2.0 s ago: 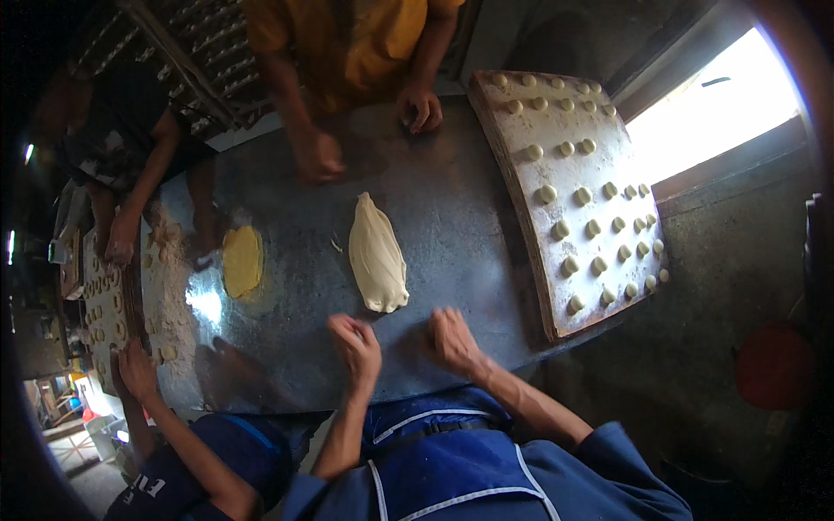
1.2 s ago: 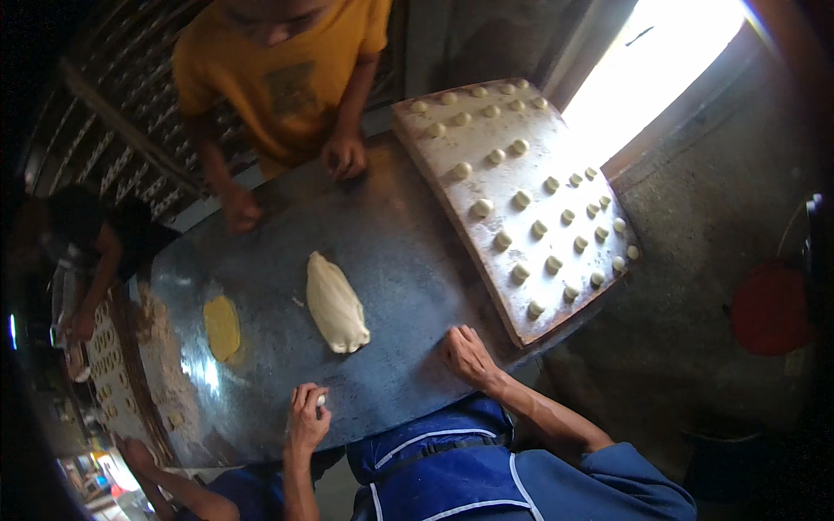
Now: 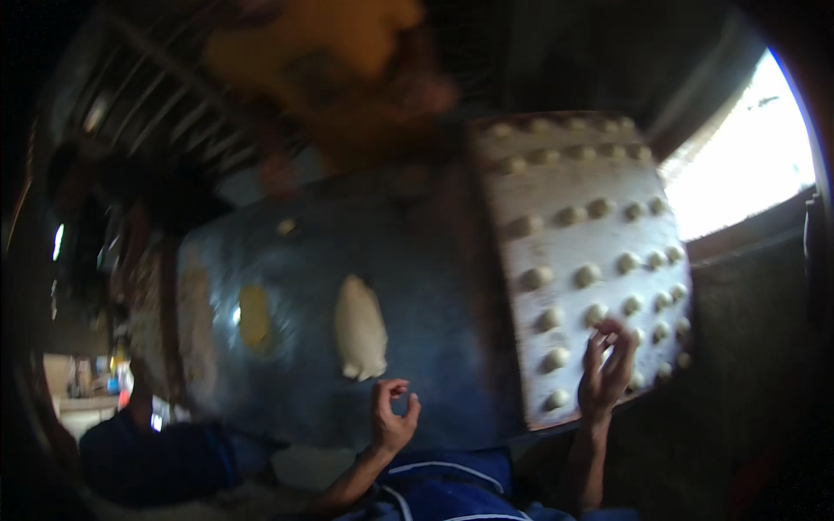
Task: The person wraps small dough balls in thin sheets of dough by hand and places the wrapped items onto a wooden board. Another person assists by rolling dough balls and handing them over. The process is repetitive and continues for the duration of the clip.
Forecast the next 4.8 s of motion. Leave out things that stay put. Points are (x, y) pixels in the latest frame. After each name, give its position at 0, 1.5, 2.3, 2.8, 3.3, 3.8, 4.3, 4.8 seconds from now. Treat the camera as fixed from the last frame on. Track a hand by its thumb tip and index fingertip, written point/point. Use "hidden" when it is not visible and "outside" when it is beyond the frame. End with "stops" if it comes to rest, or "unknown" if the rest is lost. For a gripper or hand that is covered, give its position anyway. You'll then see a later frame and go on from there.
small dough ball: hidden (390, 444) (327, 422) hidden hidden hidden (313, 408) (529, 355)
small dough ball: hidden (337, 391) (447, 429) hidden hidden hidden hidden (504, 417)
left hand: (413, 400)/(401, 384) (384, 448)/(386, 442) (328, 416)/(318, 410) (331, 381)/(323, 383) (354, 394)/(340, 396) (312, 384)/(304, 384) (321, 406)/(313, 401) (528, 364)/(550, 341)
right hand: (584, 343)/(605, 319) (332, 402)/(327, 390) (437, 440)/(445, 429) (434, 376)/(447, 373) (407, 410)/(416, 404) (451, 381)/(461, 378) (440, 404)/(444, 400) (496, 424)/(517, 406)

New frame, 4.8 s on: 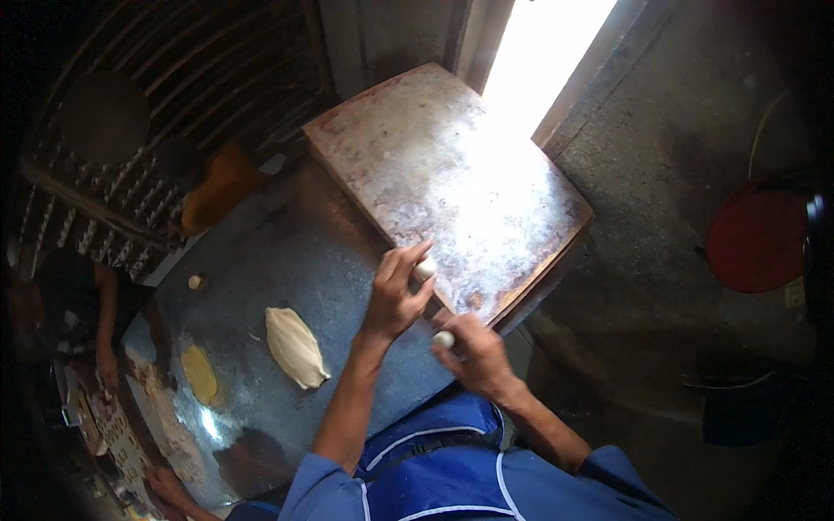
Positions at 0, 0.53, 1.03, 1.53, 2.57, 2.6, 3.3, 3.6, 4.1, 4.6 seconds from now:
large pale dough piece: (296, 348) (296, 348) (297, 348) (302, 350) (304, 366) stops
small dough ball: (425, 268) (445, 259) stops
small dough ball: (443, 340) (475, 290) stops
small dough ball: hidden hidden hidden hidden (289, 417) (286, 409) hidden hidden hidden (480, 236)
small dough ball: hidden hidden hidden (346, 430) hidden hidden hidden hidden (410, 374) (510, 265)
left hand: (430, 277)/(431, 242) (342, 395)/(313, 381) (333, 412)/(329, 404) (330, 368)/(344, 379) (286, 404)/(278, 405) (273, 400)/(266, 400) (285, 404)/(276, 406) (285, 416)/(276, 419) (364, 335)/(368, 312) (449, 322)/(441, 295)
right hand: (438, 348)/(443, 318) (425, 375)/(434, 345) (323, 380)/(327, 390) (344, 433)/(329, 424) (387, 359)/(392, 344) (382, 342)/(390, 327) (377, 351)/(385, 343) (392, 347)/(395, 342) (407, 381)/(402, 366) (494, 308)/(527, 281)

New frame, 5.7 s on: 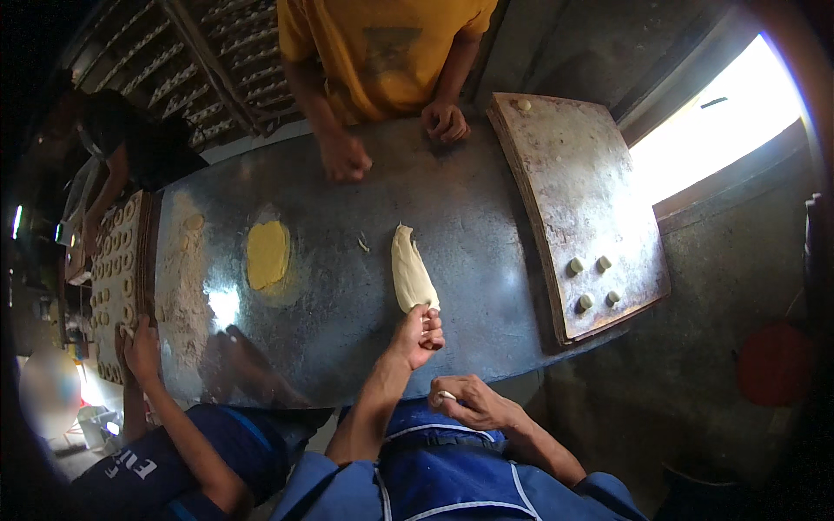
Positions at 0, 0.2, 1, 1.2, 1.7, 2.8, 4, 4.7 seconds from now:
small dough ball: hidden hidden hidden hidden hidden (601, 261) (629, 264) (629, 264)
small dough ball: (446, 396) (397, 317) hidden hidden hidden hidden (637, 295) (637, 295)
left hand: (430, 305)/(433, 317) (434, 336)/(444, 333) (394, 321)/(378, 320) (356, 307)/(342, 306) (380, 335)/(374, 340) (591, 269)/(615, 249) (426, 331)/(440, 337) (430, 307)/(441, 320)
right hand: (436, 406)/(431, 403) (393, 327)/(386, 306) (445, 348)/(454, 337) (466, 306)/(481, 296) (455, 343)/(465, 333) (553, 335)/(567, 317) (451, 337)/(454, 324) (455, 398)/(452, 399)

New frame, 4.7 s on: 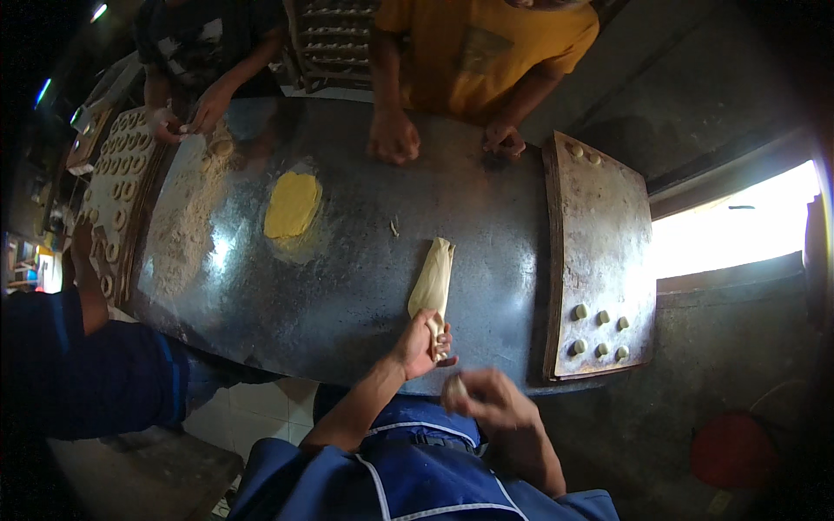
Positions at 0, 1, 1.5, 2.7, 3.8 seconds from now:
large pale dough piece: (431, 283) (449, 271) stops
small dough ball: hidden (378, 332) hidden (340, 325) (638, 327)
small dough ball: (457, 388) hidden hidden hidden (639, 355)
left hand: (437, 309)/(445, 324) (388, 330)/(378, 319) (371, 297)/(359, 292) (344, 331)/(346, 320) (481, 346)/(486, 324)
right hand: (453, 403)/(448, 403) (444, 367)/(455, 358) (470, 323)/(485, 318) (472, 349)/(474, 345) (547, 377)/(572, 366)

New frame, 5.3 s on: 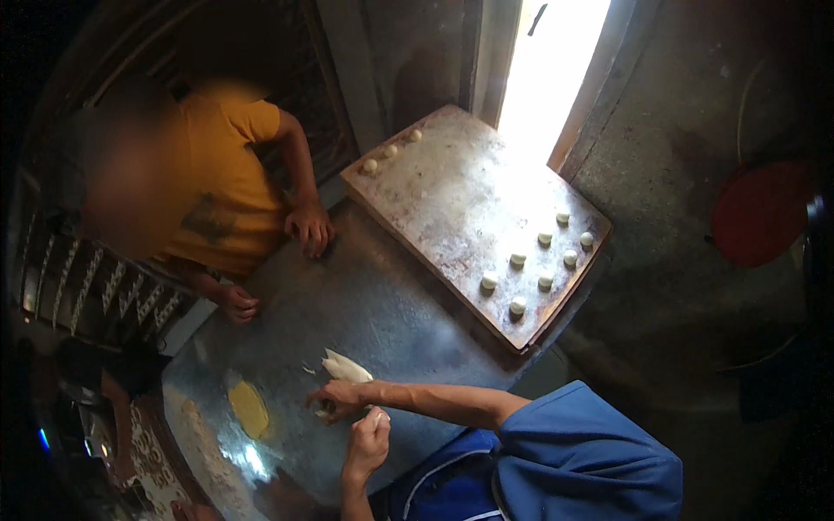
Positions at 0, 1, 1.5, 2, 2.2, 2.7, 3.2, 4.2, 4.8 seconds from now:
large pale dough piece: (347, 369) (347, 369) (347, 369) (347, 369) (347, 369) (347, 369) (347, 369) (333, 346) (347, 356)
small dough ball: (383, 418) hidden hidden (353, 449) (378, 420) (475, 292) (578, 206) stops
small dough ball: (325, 408) hidden hidden hidden hidden hidden (598, 223) stops
left hand: (382, 414)/(385, 426) (377, 428)/(366, 429) (330, 416)/(320, 418) (352, 442)/(343, 441) (336, 440)/(325, 440) (470, 304)/(484, 279) (569, 230)/(571, 188) (363, 386)/(363, 386) (366, 346)/(377, 349)
right hand: (332, 420)/(306, 404) (432, 408)/(430, 399) (423, 366)/(421, 356) (436, 395)/(433, 389) (432, 364)/(428, 353) (465, 386)/(460, 374) (594, 235)/(626, 218) (341, 355)/(354, 366) (354, 375)/(340, 364)

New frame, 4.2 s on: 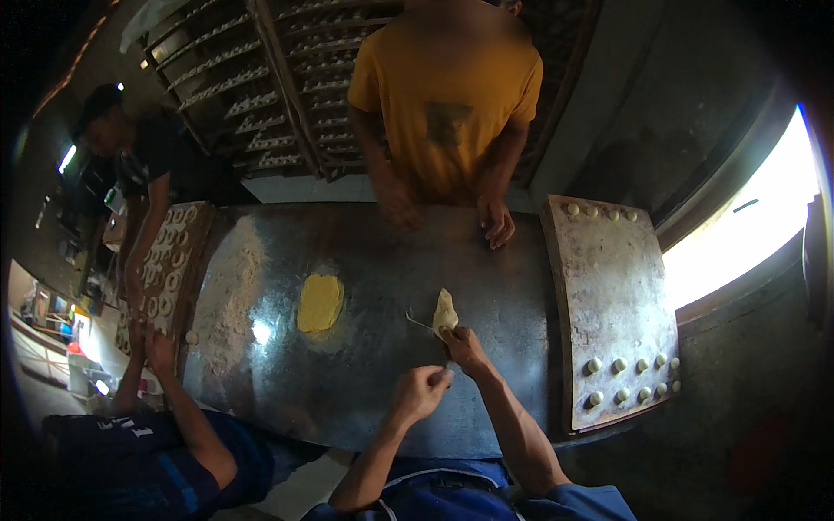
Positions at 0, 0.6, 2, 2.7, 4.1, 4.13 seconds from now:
large pale dough piece: (446, 315) (459, 334) (442, 343) stops
small dough ball: hidden hidden hidden hidden (545, 367) (566, 347)
left hand: (447, 366)/(442, 365) (466, 336)/(473, 346) (413, 371)/(399, 367) (403, 371)/(397, 372) (520, 375)/(540, 364) (541, 359)/(561, 343)
right hand: (441, 327)/(440, 342) (463, 355)/(456, 337) (467, 394)/(480, 383) (469, 391)/(480, 385) (503, 426)/(507, 414) (517, 416)/(525, 401)

